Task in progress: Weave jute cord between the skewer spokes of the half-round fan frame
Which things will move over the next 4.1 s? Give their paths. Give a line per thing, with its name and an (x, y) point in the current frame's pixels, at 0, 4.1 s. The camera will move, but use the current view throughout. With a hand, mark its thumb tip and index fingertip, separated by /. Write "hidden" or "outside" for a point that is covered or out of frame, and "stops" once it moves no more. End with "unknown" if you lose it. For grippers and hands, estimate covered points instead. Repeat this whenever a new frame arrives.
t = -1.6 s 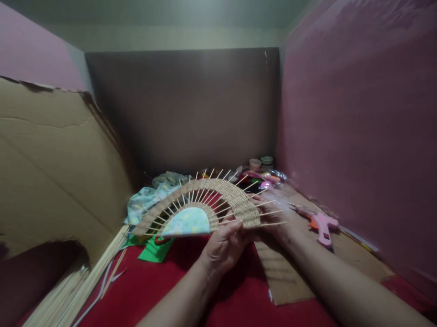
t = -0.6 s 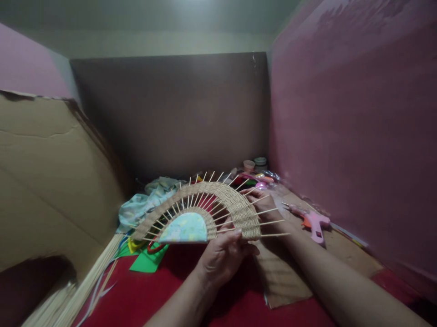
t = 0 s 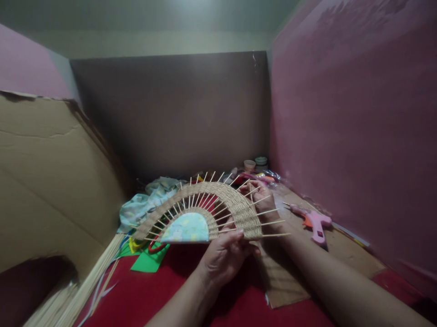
half-round woven fan frame with skewer spokes: (196, 210) (214, 195)
left hand: (244, 232)/(249, 224) (226, 220)/(224, 221)
right hand: (247, 184)/(247, 183) (263, 203)/(254, 199)

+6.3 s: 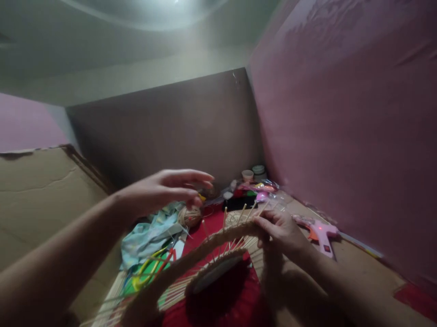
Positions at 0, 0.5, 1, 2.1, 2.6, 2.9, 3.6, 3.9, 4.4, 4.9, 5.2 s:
half-round woven fan frame with skewer spokes: (208, 257) (214, 242) (214, 244) (213, 247) (210, 249) (215, 248) (213, 252) (213, 253) (211, 253) (205, 258) (203, 264)
right hand: (252, 218)/(252, 225) (250, 214)/(247, 217) (248, 212)/(248, 220) (250, 212)/(250, 220) (253, 210)/(251, 207) (243, 219)/(236, 210) (224, 216)/(225, 225) (224, 217)/(223, 225) (228, 213)/(228, 191) (225, 226)/(217, 208) (211, 240)/(200, 229)

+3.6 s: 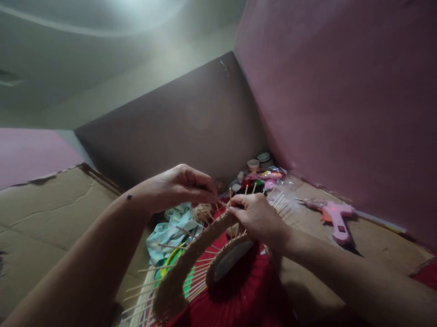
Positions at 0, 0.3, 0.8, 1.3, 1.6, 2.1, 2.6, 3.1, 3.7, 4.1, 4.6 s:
half-round woven fan frame with skewer spokes: (222, 243) (221, 244) (220, 244) (214, 250) (212, 256) (210, 253) (208, 256) (203, 265) (200, 264) (200, 264) (195, 267)
left hand: (216, 201)/(214, 206) (193, 212)/(195, 216) (188, 237)/(195, 238) (190, 244)/(198, 243) (182, 246)/(193, 241) (171, 226)/(169, 230) (172, 247)/(176, 248) (172, 255)/(180, 252) (135, 265)/(143, 265) (144, 258)/(151, 259) (167, 264)/(173, 259)
right hand: (229, 209)/(230, 218) (229, 210)/(228, 217) (232, 206)/(229, 184) (230, 219)/(220, 203) (218, 233)/(206, 224) (214, 221)/(209, 225) (213, 222)/(204, 220) (201, 241)/(191, 243) (197, 233)/(194, 243) (196, 233)/(193, 239) (191, 228)/(192, 234)

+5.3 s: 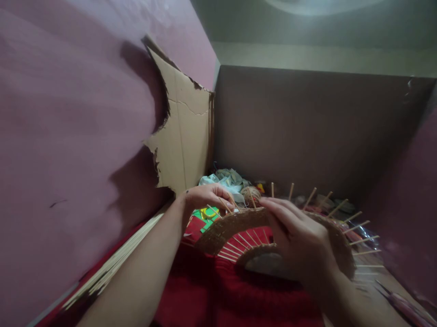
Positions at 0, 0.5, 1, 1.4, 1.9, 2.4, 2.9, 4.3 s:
half-round woven fan frame with skewer spokes: (272, 243) (269, 243) (271, 245) (272, 247) (285, 239) (286, 240) (287, 239) (290, 241)
left hand: (232, 211)/(234, 213) (223, 198)/(224, 204) (214, 206)/(213, 208) (222, 211)/(222, 212) (219, 202)/(223, 205) (222, 201)/(217, 203) (227, 203)/(219, 204) (224, 201)/(230, 202)
right hand: (273, 213)/(262, 203) (259, 208)/(252, 211) (260, 208)/(253, 211) (263, 208)/(256, 211) (282, 201)/(275, 203) stops

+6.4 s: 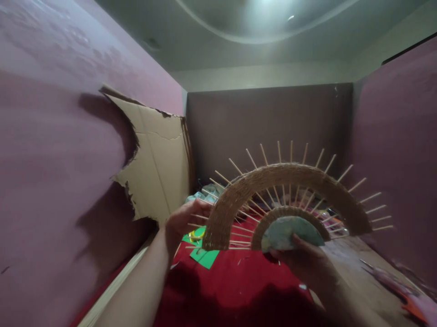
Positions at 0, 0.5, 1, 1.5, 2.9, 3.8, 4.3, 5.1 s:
half-round woven fan frame with skewer spokes: (288, 204) (292, 203) (291, 204) (294, 202) (301, 199) (297, 200) (304, 197) (308, 196)
left hand: (200, 200)/(217, 211) (212, 214)/(221, 210) (218, 221)/(217, 221) (219, 219)/(221, 217) (218, 211)/(223, 208) (220, 220)/(222, 219) (214, 220)/(222, 219) (226, 218)/(229, 212)
right hand: (290, 234)/(284, 232) (295, 233)/(293, 228) (297, 235)/(297, 228) (296, 230)/(298, 223) (298, 226)/(304, 220) (299, 225)/(304, 219) (305, 223)/(307, 217) (309, 224)/(314, 219)

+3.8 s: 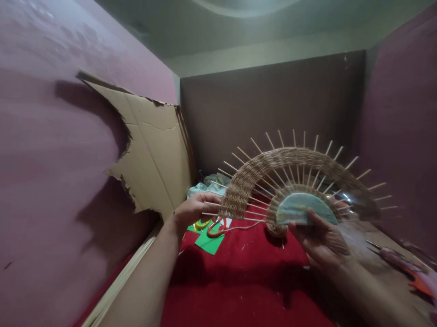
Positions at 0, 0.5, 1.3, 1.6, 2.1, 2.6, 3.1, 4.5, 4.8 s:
half-round woven fan frame with skewer spokes: (300, 184) (308, 181) (312, 180) (313, 181) (311, 181) (311, 181) (304, 183) (303, 190) (301, 190)
left hand: (221, 209)/(224, 208) (216, 209)/(223, 207) (228, 206)/(231, 200) (229, 202)/(233, 192) (237, 209)/(241, 207) (237, 203)/(239, 206) (234, 202)/(235, 208) (236, 209)/(234, 219) (235, 210)/(234, 219)
right hand: (303, 210)/(308, 204) (309, 207)/(311, 201) (314, 209)/(319, 202) (315, 207)/(318, 202) (312, 207)/(315, 201) (312, 206)/(315, 201) (307, 204)/(310, 203) (299, 210)/(299, 209) (298, 211)/(299, 209)

